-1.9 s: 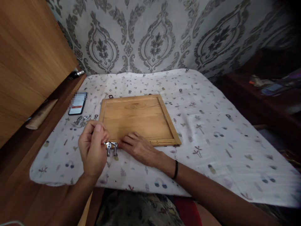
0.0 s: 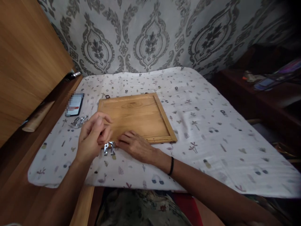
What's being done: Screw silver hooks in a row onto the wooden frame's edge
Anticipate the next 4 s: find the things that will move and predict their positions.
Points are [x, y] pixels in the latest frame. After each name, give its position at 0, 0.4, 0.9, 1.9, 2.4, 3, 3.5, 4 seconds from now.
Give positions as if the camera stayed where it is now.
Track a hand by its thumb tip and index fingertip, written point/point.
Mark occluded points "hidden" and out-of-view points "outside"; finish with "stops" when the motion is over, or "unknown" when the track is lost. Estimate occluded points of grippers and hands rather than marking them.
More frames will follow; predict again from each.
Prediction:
left hand: [105, 116]/[111, 124] [94, 114]/[100, 124] [98, 114]/[102, 122] [96, 114]/[102, 124] [105, 114]/[110, 122] [117, 121]/[119, 122] [115, 113]/[116, 125] [108, 112]/[112, 120]

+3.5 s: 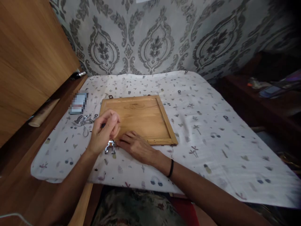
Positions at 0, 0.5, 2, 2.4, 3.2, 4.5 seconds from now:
yellow and black screwdriver: [105, 127] [103, 126] [104, 127] [104, 129] [107, 131] [110, 134]
left hand: [118, 113]/[118, 124] [112, 111]/[114, 119] [114, 114]/[117, 122] [114, 114]/[116, 120] [111, 107]/[114, 116] [119, 111]/[118, 120]

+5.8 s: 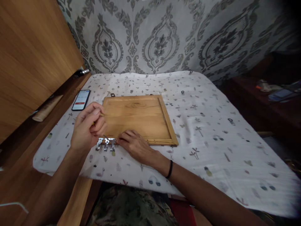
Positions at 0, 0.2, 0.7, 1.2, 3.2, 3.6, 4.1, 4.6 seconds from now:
left hand: [102, 108]/[103, 116] [104, 110]/[104, 118] [107, 112]/[107, 119] [115, 117]/[116, 120] [118, 117]/[115, 125] [122, 121]/[118, 133] [117, 112]/[116, 125] [118, 115]/[115, 128]

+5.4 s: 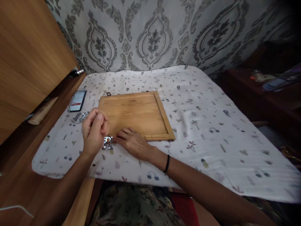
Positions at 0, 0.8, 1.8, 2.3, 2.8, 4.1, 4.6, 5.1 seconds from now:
yellow and black screwdriver: [103, 127] [102, 128] [98, 132] hidden hidden [98, 149] [84, 150] [63, 133]
left hand: [105, 110]/[105, 122] [100, 103]/[102, 122] [97, 113]/[99, 131] [109, 119]/[106, 136] [109, 119]/[103, 134] [106, 147]/[106, 148] [96, 144]/[96, 143] [75, 126]/[76, 128]
right hand: [117, 143]/[114, 141] [118, 143]/[114, 140] [117, 143]/[115, 140] [117, 143]/[114, 141] [117, 143]/[114, 141] [117, 142]/[114, 140] [117, 142]/[114, 141] [139, 121]/[146, 135]

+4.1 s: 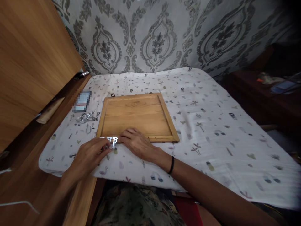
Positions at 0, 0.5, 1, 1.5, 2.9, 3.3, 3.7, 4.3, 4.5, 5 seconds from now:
yellow and black screwdriver: [103, 149] [89, 149] [70, 132] [77, 127] [96, 142] [102, 143] [113, 150] [100, 133] [108, 130] [115, 133]
silver metal hook: hidden hidden hidden hidden [111, 149] [132, 149] [136, 150] [124, 144] [123, 143] [122, 142]
left hand: [110, 147]/[110, 148] [100, 143]/[100, 143] [81, 125]/[82, 127] [80, 125]/[83, 125] [112, 137]/[112, 144] [117, 139]/[117, 141] [124, 147]/[125, 146] [108, 130]/[110, 130] [116, 129]/[117, 132] [121, 135]/[124, 137]
right hand: [121, 142]/[117, 141] [121, 143]/[117, 142] [143, 122]/[150, 136] [144, 130]/[149, 140] [107, 159]/[110, 160] [130, 156]/[133, 163] [133, 159]/[136, 164] [121, 151]/[122, 154] [122, 151]/[120, 153] [121, 148]/[119, 151]

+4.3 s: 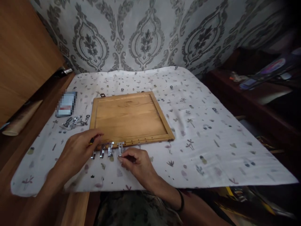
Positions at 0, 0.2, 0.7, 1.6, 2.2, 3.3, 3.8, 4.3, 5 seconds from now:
yellow and black screwdriver: [92, 141] [101, 136] [109, 138] [108, 139] [109, 139] [101, 129] [101, 129] [101, 130] [106, 128]
left hand: [101, 137]/[103, 136] [110, 134]/[111, 136] [116, 139]/[119, 141] [116, 140]/[114, 146] [117, 140]/[113, 146] [110, 128]/[110, 132] unknown
right hand: [118, 158]/[119, 161] [118, 157]/[116, 160] [117, 154]/[115, 157] [117, 154]/[115, 159] [118, 153]/[116, 157] [124, 150]/[120, 148] stops

